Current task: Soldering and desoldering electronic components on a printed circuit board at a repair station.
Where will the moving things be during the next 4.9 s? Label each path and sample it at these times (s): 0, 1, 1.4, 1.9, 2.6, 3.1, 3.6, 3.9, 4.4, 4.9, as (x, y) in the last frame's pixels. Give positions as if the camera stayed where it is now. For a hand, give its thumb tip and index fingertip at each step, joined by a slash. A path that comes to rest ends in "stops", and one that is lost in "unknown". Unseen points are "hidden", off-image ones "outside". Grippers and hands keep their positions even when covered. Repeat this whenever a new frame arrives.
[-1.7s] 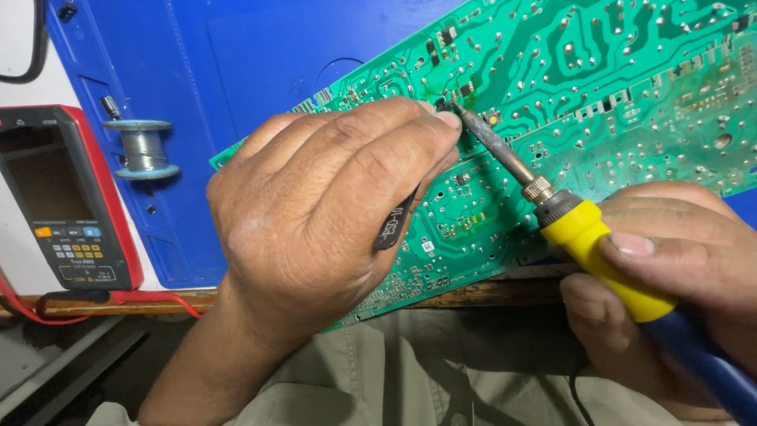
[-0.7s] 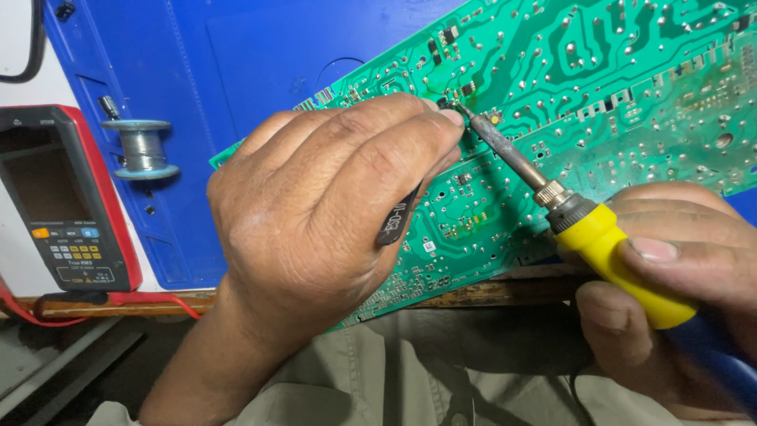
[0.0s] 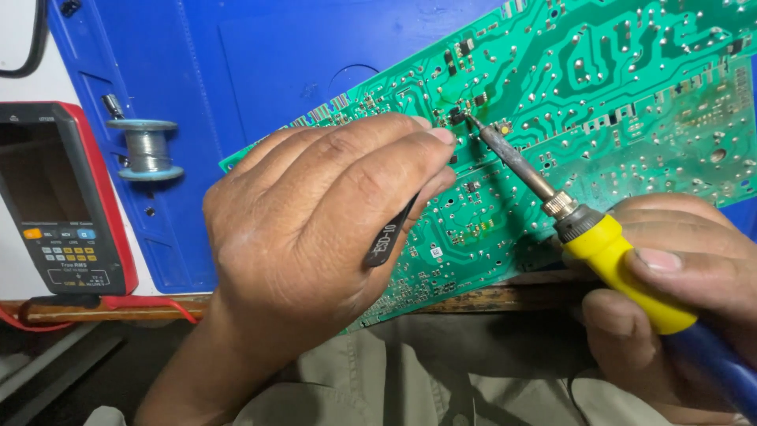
yellow and blue soldering iron: (601, 246) (561, 277) (552, 276) (558, 272) (546, 269) (571, 275) (557, 271) (553, 266) (542, 269) (600, 247)
black ESD tweezers: (399, 220) (354, 229) (354, 222) (359, 224) (362, 223) (365, 222) stops
left hand: (442, 163)/(442, 149) (367, 178)/(373, 172) (365, 186)/(370, 171) (367, 180)/(373, 175) (373, 179)/(377, 172) (377, 180)/(377, 171) (384, 176)/(381, 166) (392, 180)/(388, 165) (394, 180)/(391, 160) (408, 179)/(398, 159)
right hand: (600, 305)/(639, 263) (567, 332)/(596, 285) (554, 326)/(580, 287) (561, 327)/(579, 280) (543, 322)/(570, 277) (577, 327)/(606, 280) (571, 321)/(589, 286) (553, 320)/(581, 283) (538, 320)/(564, 277) (617, 310)/(650, 267)

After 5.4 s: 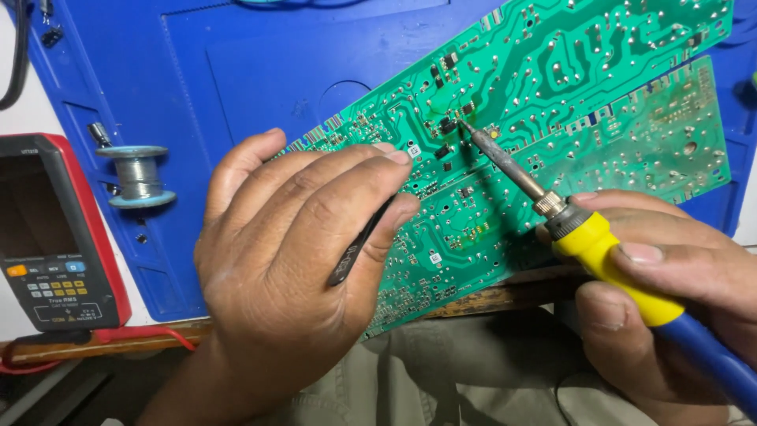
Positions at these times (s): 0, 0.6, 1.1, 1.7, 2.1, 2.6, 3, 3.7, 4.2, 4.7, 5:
yellow and blue soldering iron: (589, 240) (589, 240) (608, 257) (604, 268) (632, 314) (606, 336) (600, 334) (598, 331) (633, 337) (648, 318) (648, 307)
black ESD tweezers: (367, 232) (368, 230) (388, 245) (416, 250) (435, 346) (431, 334) (434, 335) (445, 340) (441, 334) (403, 271) (412, 245)
small black rectangular component: (442, 151) (442, 151) (442, 151) (441, 153) (468, 234) (467, 243) stops
left hand: (405, 193)/(400, 181) (407, 192)/(401, 178) (431, 202)/(418, 183) (420, 191)/(442, 190) (439, 285)/(464, 274) (464, 275)/(463, 284) (461, 279)/(466, 285) (457, 289)/(469, 285) (468, 276)/(467, 281) (446, 226)/(442, 215) (450, 205)/(451, 200)
right hand: (604, 296)/(634, 258) (609, 300)/(633, 258) (642, 315)/(657, 273) (636, 328)/(653, 284) (659, 328)/(598, 304) (634, 386)/(647, 353) (628, 383)/(644, 356) (626, 384)/(640, 352) (678, 411)/(677, 345) (701, 386)/(693, 328) (701, 373)/(680, 319)

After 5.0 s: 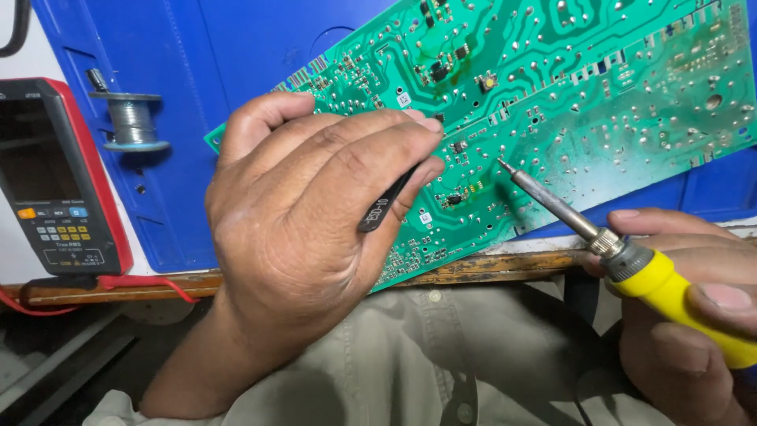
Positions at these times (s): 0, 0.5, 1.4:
yellow and blue soldering iron: (649, 278) (656, 293) (623, 296)
black ESD tweezers: (392, 194) (434, 301) (441, 284)
tiny black square chip: (439, 118) (477, 188) (472, 194)
left hand: (434, 153)/(433, 145) (467, 225)/(468, 224) (479, 227)/(474, 224)
right hand: (703, 349)/(684, 290) (711, 360)/(696, 301) (655, 355)/(674, 308)

